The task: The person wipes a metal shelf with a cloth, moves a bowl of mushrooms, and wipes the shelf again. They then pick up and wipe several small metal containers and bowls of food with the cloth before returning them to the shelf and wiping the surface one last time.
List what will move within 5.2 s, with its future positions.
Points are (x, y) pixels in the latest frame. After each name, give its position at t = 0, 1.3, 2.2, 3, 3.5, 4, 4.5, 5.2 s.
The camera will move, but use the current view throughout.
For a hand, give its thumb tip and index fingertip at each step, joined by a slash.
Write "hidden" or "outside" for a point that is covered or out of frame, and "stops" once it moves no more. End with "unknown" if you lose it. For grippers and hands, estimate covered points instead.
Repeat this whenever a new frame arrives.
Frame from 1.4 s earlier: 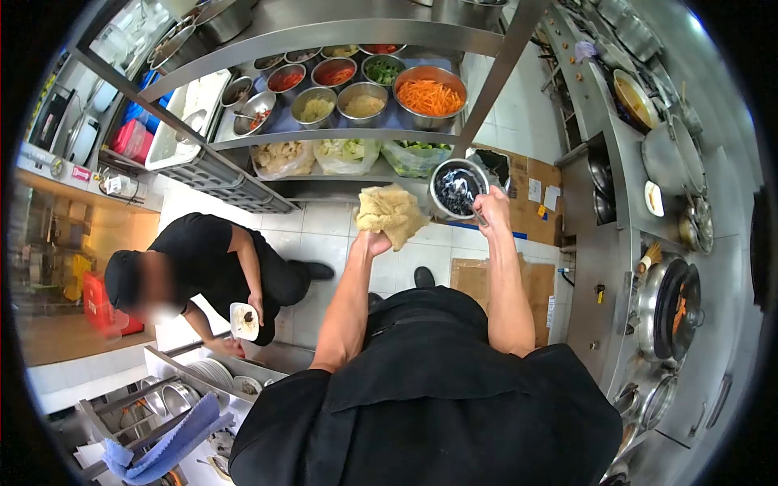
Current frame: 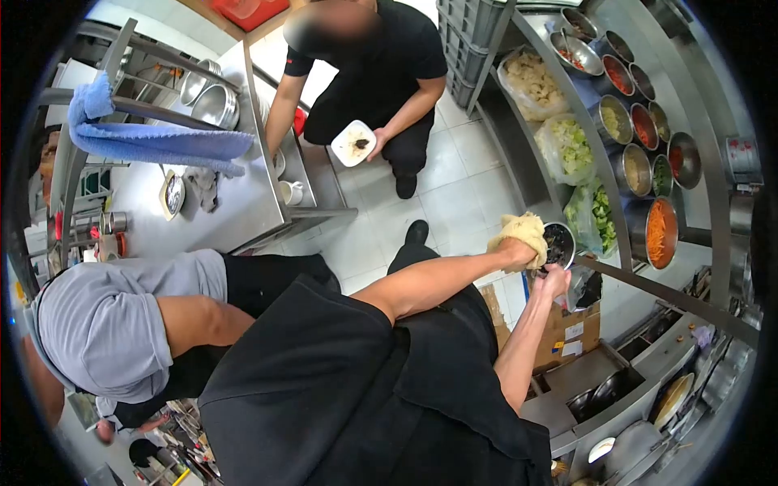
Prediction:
yellow cleaning cloth: (523, 237) (495, 263) (496, 243) (535, 250) (553, 208) (518, 201) (525, 165) (519, 172)
small steel pot of black sauce with spoon: (556, 245) (546, 299) (570, 287) (581, 265) (591, 280) hidden (704, 67) (699, 55)
left hand: (540, 245)/(536, 240) (502, 258)/(503, 259) (497, 231)/(507, 237) (564, 272)/(563, 253) (563, 258)/(573, 246) (517, 211)/(530, 202) (516, 181)/(532, 177) (506, 187)/(518, 187)
right hand: (550, 265)/(560, 266) (549, 316)/(557, 306) (568, 308)/(576, 304) (573, 289)/(583, 283) (621, 288)/(631, 283) unknown

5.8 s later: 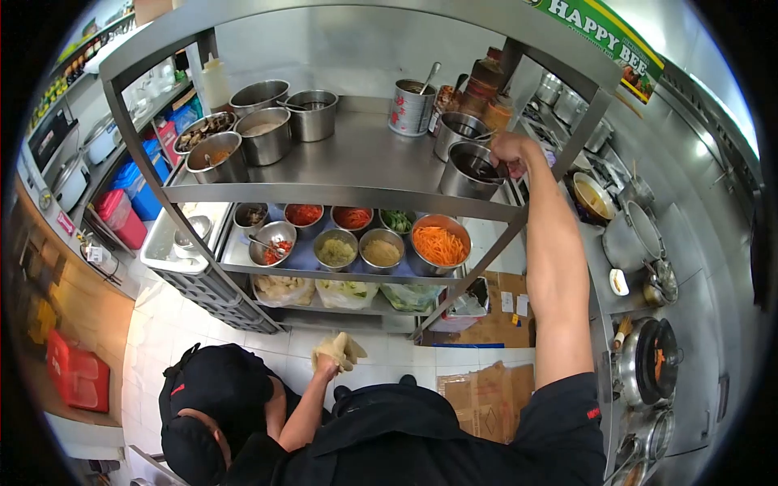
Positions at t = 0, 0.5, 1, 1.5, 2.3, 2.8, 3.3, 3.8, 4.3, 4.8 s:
yellow cleaning cloth: (340, 351) (351, 328) (423, 302) (406, 295) (418, 311) (401, 298) (425, 282) (409, 285) (392, 292) (395, 308)
steel pot of brown sauce with spoon: (473, 173) (469, 137) (488, 242) (449, 294) (459, 276) (467, 289) (447, 309) (438, 301) (429, 293) (427, 295)
left hand: (354, 366)/(351, 349) (372, 345)/(377, 321) (444, 330)/(450, 305) (433, 308)/(439, 285) (422, 285)/(437, 285) (412, 312)/(413, 293) (429, 294)/(434, 284) (409, 292)/(415, 285) (404, 301)/(404, 292) (407, 313)/(405, 303)
right hand: (496, 161)/(496, 161) (504, 123)/(501, 125) (513, 221)/(518, 217) (472, 286)/(473, 284) (481, 261)/(482, 261) (485, 271)/(488, 269) (461, 287)/(460, 283) (451, 279)/(452, 276) (449, 280)/(452, 279) (449, 294)/(453, 295)

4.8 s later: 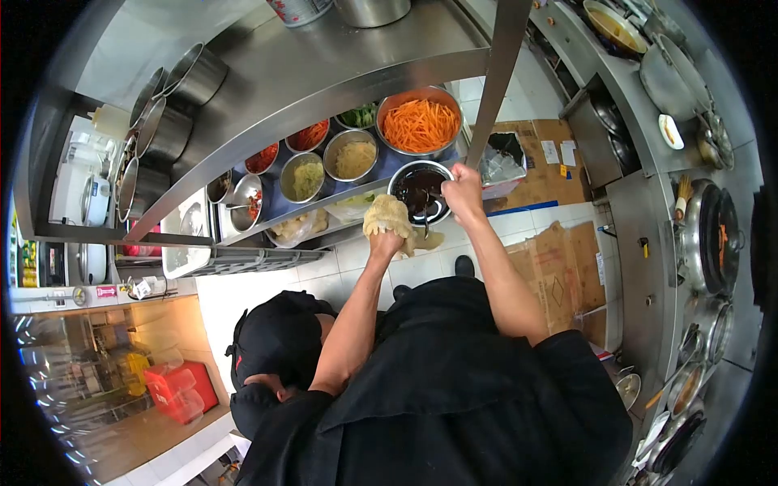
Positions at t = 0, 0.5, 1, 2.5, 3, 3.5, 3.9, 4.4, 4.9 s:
yellow cleaning cloth: (389, 220) (388, 220) (396, 205) (391, 223) (388, 243) (381, 241) (394, 228) (381, 229) (391, 251)
steel pot of brown sauce with spoon: (422, 193) (433, 227) (434, 225) (424, 236) (416, 229) (419, 243) (420, 251) (414, 231) (406, 226)
left hand: (405, 221)/(400, 209) (399, 232)/(402, 214) (408, 219)/(411, 202) (403, 237)/(406, 219) (401, 245)/(397, 235) (393, 250)/(394, 235) (401, 238)/(406, 223) (398, 237)/(397, 226) (397, 244)/(399, 239)
right hand: (448, 185)/(453, 185) (434, 197)/(436, 190) (443, 196)/(443, 192) (435, 212)/(436, 209) (440, 218)/(442, 218) (427, 218)/(426, 214) (421, 224)/(418, 223) (429, 212)/(432, 211) (429, 216)/(433, 217)

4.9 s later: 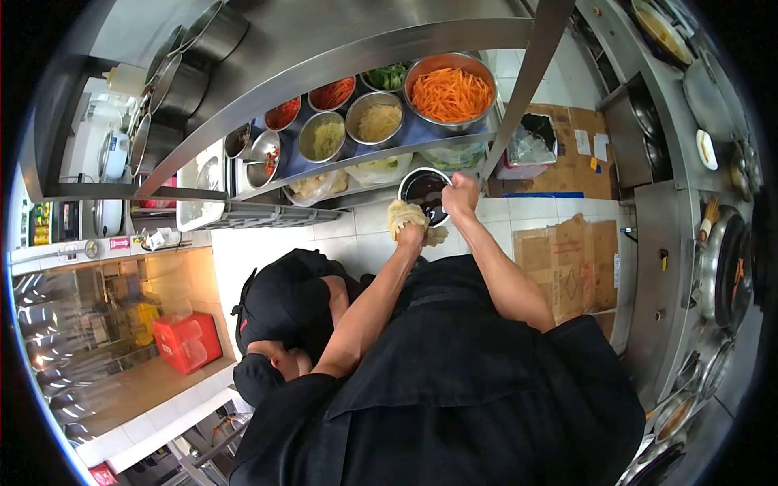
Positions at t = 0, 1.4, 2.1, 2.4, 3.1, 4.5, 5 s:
yellow cleaning cloth: (408, 220) (396, 254) (388, 252) (361, 282) (198, 190) (311, 44) (293, 40)
steel pot of brown sauce with spoon: (425, 197) (414, 144) (210, 66) (202, 83) stops
left hand: (416, 213)/(418, 209) (400, 250)/(404, 245) (391, 263)/(392, 257) (367, 261)/(366, 261) (196, 197)/(183, 191) (323, 56)/(303, 11) (296, 57)/(294, 20)
right hand: (451, 190)/(455, 191) (477, 76)/(442, 55) (236, 26)/(232, 17) (216, 50)/(219, 41) (485, 202)/(486, 200) outside outside

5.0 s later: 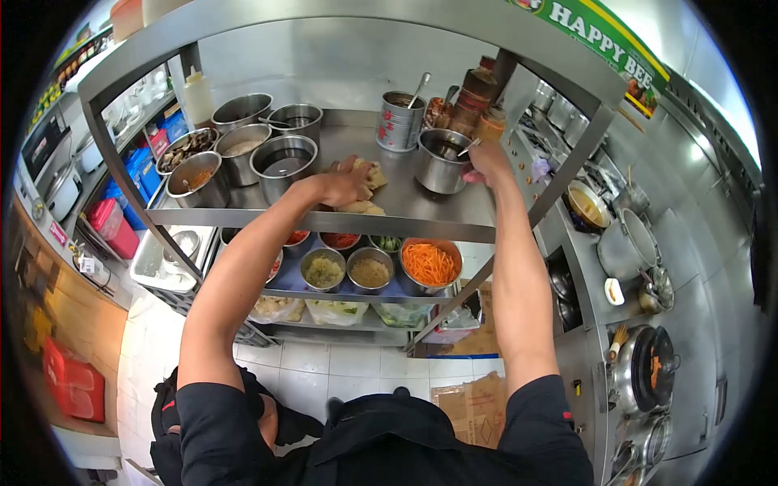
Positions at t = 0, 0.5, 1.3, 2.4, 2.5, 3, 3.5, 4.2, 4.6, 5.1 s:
yellow cleaning cloth: (363, 185) (379, 191) (445, 198) (335, 206) (375, 207) (483, 249) (374, 319) (464, 235) (532, 297) (477, 352)
steel pot of dark sauce with ladle: (444, 160) (509, 243) (542, 333) (516, 357) (515, 354) (513, 339) (508, 352) (525, 351) (539, 361) (530, 370)
left hand: (363, 200)/(368, 169) (385, 183)/(377, 160) (463, 186)/(463, 172) (374, 216)/(365, 212) (407, 217)/(401, 213) (474, 262)/(493, 245) (367, 329)/(378, 317) (476, 248)/(479, 240) (529, 317)/(533, 289) (474, 337)/(483, 330)
right hand: (472, 149)/(468, 153) (544, 229)/(548, 235) (569, 332)/(570, 335) (541, 355)/(544, 358) (540, 352)/(542, 356) (537, 341)/(535, 342) (531, 354)/(527, 354) (546, 354)/(543, 354) (557, 364)/(555, 364) (551, 373)/(547, 374)

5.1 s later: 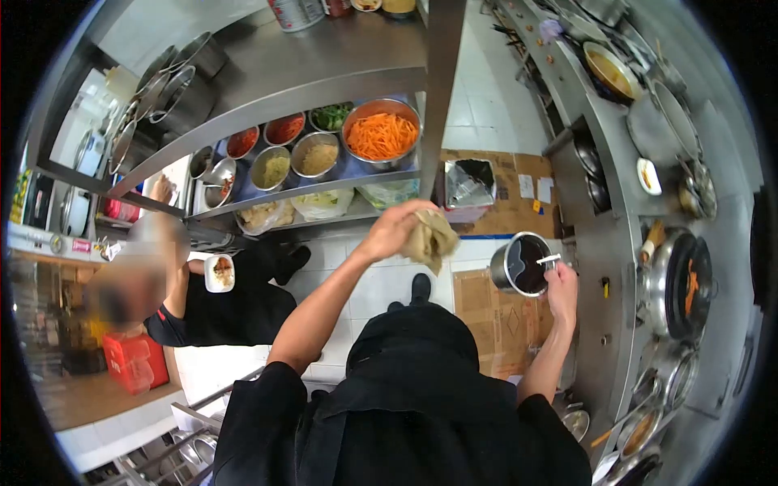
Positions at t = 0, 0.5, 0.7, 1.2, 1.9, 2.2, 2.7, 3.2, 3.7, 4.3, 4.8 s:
yellow cleaning cloth: (429, 239) (387, 231) (398, 234) (422, 226) (464, 223) (465, 223) (462, 233) (473, 222) (457, 215) (450, 232) (448, 223)
steel pot of dark sauce with ladle: (521, 265) (517, 284) (518, 283) (534, 249) (524, 243) (535, 242) (523, 243) (505, 251) (491, 233) (477, 210) (487, 213)
left hand: (423, 220)/(436, 211) (366, 218)/(395, 212) (360, 206)/(401, 205) (417, 223)/(420, 216) (470, 233)/(475, 218) (486, 235)/(488, 223) (469, 220)/(476, 209) (493, 232)/(491, 223) (464, 232)/(465, 221) (466, 232)/(463, 223) (464, 227)/(458, 221)
right hand: (550, 273)/(544, 274) (543, 293)/(537, 296) (544, 291)/(540, 294) (558, 254)/(555, 256) (539, 224)/(540, 224) (549, 221)/(548, 218) (539, 221)/(538, 218) (517, 224)/(511, 222) (505, 211)/(502, 208) (500, 200)/(496, 197) (510, 195)/(506, 184)

